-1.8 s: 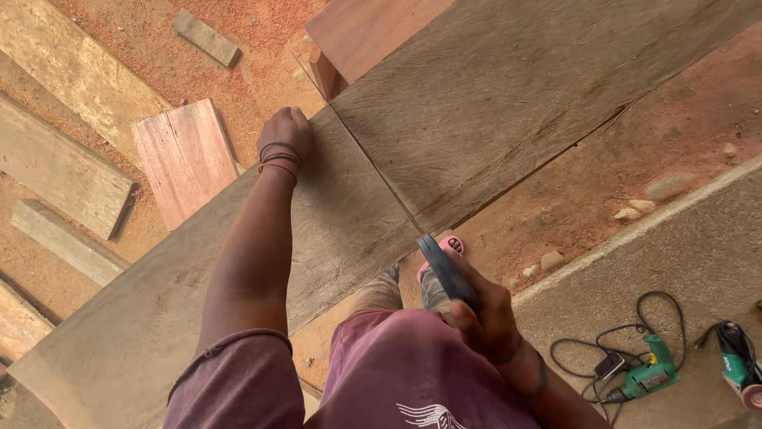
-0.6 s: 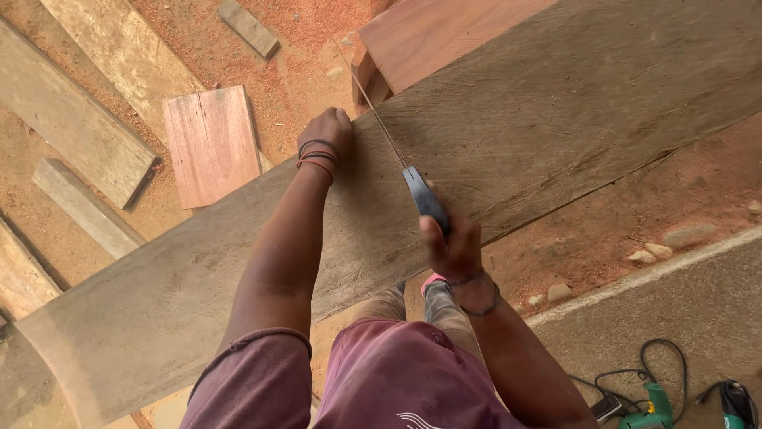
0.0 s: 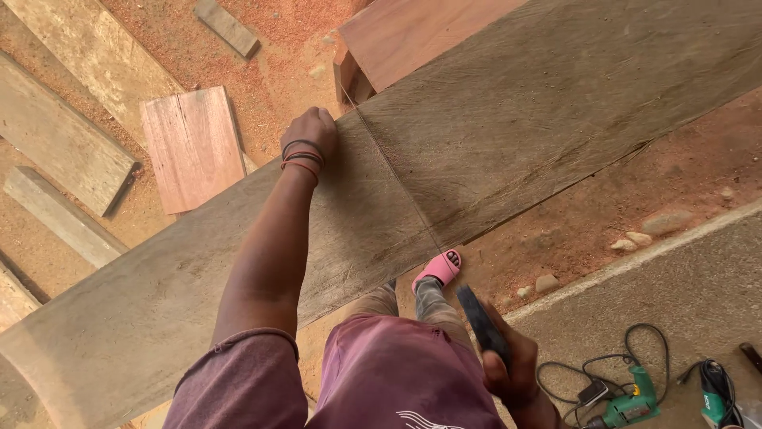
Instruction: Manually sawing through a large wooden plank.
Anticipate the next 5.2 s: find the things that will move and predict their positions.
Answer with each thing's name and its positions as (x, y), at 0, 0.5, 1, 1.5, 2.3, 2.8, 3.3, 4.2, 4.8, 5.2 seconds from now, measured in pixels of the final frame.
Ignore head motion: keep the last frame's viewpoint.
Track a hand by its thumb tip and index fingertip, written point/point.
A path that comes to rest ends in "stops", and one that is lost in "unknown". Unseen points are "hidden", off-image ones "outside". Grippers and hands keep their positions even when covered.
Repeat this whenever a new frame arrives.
hand saw with dark handle: (426, 229) (433, 234) (369, 134) (433, 240) (416, 210) (442, 255) (375, 147) (397, 190) (358, 130) (450, 276)
right hand: (490, 350)/(488, 301) (501, 367)/(497, 307) (397, 194)/(404, 163) (504, 369)/(497, 317) (482, 322)/(475, 279) (519, 398)/(510, 340) (408, 216)/(412, 181) (448, 281)/(444, 239) (386, 179)/(390, 152) (520, 406)/(508, 347)

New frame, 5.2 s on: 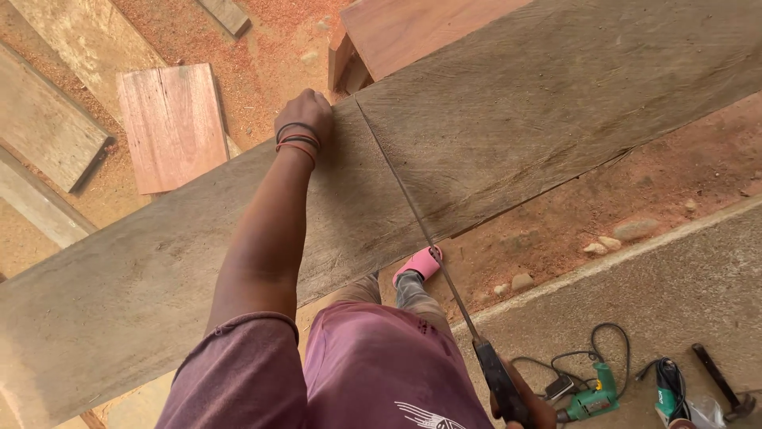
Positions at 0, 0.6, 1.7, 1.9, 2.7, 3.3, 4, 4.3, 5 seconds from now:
hand saw with dark handle: (443, 266) (430, 238) (387, 161) (375, 132) (383, 146) (369, 123) (379, 142) (412, 203) (394, 166)
right hand: (506, 391)/(495, 337) (500, 379)/(494, 323) (425, 248)/(428, 212) (399, 195)/(402, 177) (415, 217)/(419, 187) (395, 180)/(398, 158) (415, 215)/(415, 185) (460, 298)/(458, 257) (434, 250)/(434, 214)

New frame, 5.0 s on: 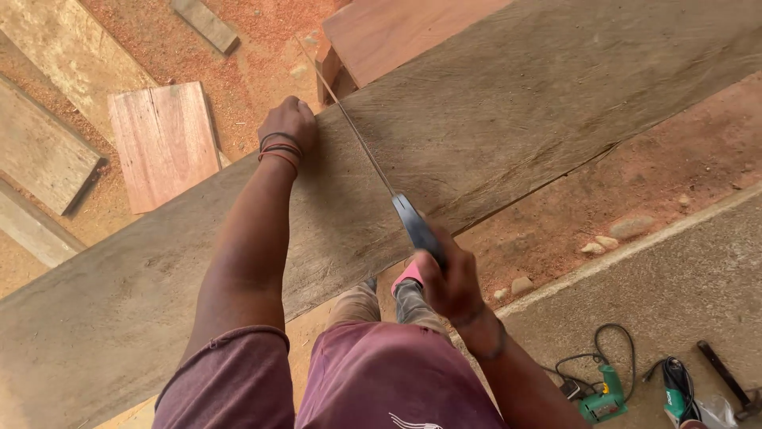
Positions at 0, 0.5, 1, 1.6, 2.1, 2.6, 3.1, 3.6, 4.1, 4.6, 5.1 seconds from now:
hand saw with dark handle: (377, 168) (350, 122) (436, 273) (406, 218) (341, 109) (421, 251) (406, 218) (344, 115) (421, 256) (405, 218) (352, 127)
right hand: (421, 250)/(421, 215) (379, 184)/(382, 178) (502, 393)/(495, 342) (465, 332)/(467, 288) (357, 147)/(364, 148) (482, 380)/(483, 329) (466, 339)/(468, 288) (360, 155)/(365, 136) (486, 387)/(483, 343) (463, 334)/(464, 283) (375, 175)/(380, 151)

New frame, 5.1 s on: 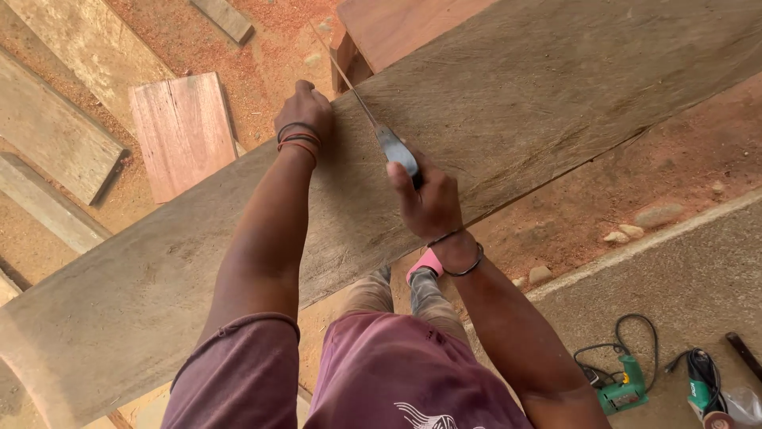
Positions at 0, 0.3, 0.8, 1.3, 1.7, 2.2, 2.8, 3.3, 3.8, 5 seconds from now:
hand saw with dark handle: (369, 116) (449, 257) (370, 125) (421, 208) (404, 183) (369, 124) (417, 205) (456, 269) (373, 130) (446, 260)
right hand: (393, 165)/(398, 140) (524, 395)/(517, 336) (403, 185)/(408, 157) (482, 318)/(483, 278) (452, 276)/(452, 234) (400, 186)/(404, 172) (474, 313)/(477, 271) (538, 413)/(527, 352) (405, 194)/(410, 171) (516, 396)/(511, 344)

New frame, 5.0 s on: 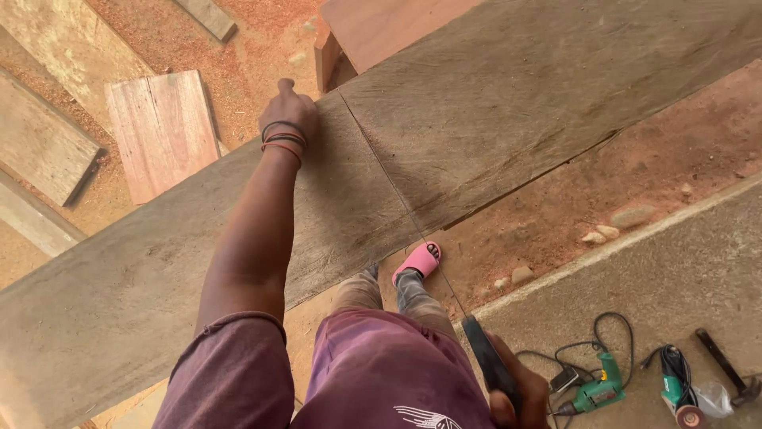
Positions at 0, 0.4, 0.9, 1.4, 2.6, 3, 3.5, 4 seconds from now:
hand saw with dark handle: (433, 256) (377, 148) (385, 166) (452, 282) (354, 116) (442, 266) (392, 178) (370, 146)
left hand: (299, 96)/(288, 84) (297, 97)/(288, 82) (299, 95)/(287, 83) (301, 96)/(290, 83) (299, 99)/(279, 76) (296, 94)/(278, 75) (300, 97)/(302, 96) (298, 94)/(298, 99)
right hand: (501, 387)/(497, 337) (412, 222)/(414, 191) (423, 241)/(425, 206) (525, 405)/(513, 351) (372, 162)/(376, 158) (519, 402)/(512, 358) (433, 261)/(432, 224) (406, 220)/(407, 196)

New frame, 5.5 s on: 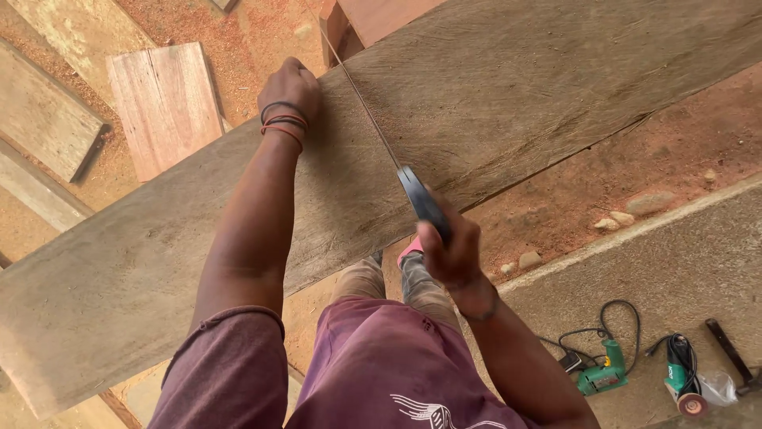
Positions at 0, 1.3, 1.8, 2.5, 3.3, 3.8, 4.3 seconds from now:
hand saw with dark handle: (386, 144) (450, 266) (402, 179) (370, 123) (392, 153) (393, 153) (456, 274)
right hand: (424, 219)/(422, 185) (523, 412)/(514, 350) (442, 271)/(444, 226) (401, 197)/(404, 168) (421, 231)/(429, 188) (427, 235)/(429, 195) (524, 428)/(525, 373)

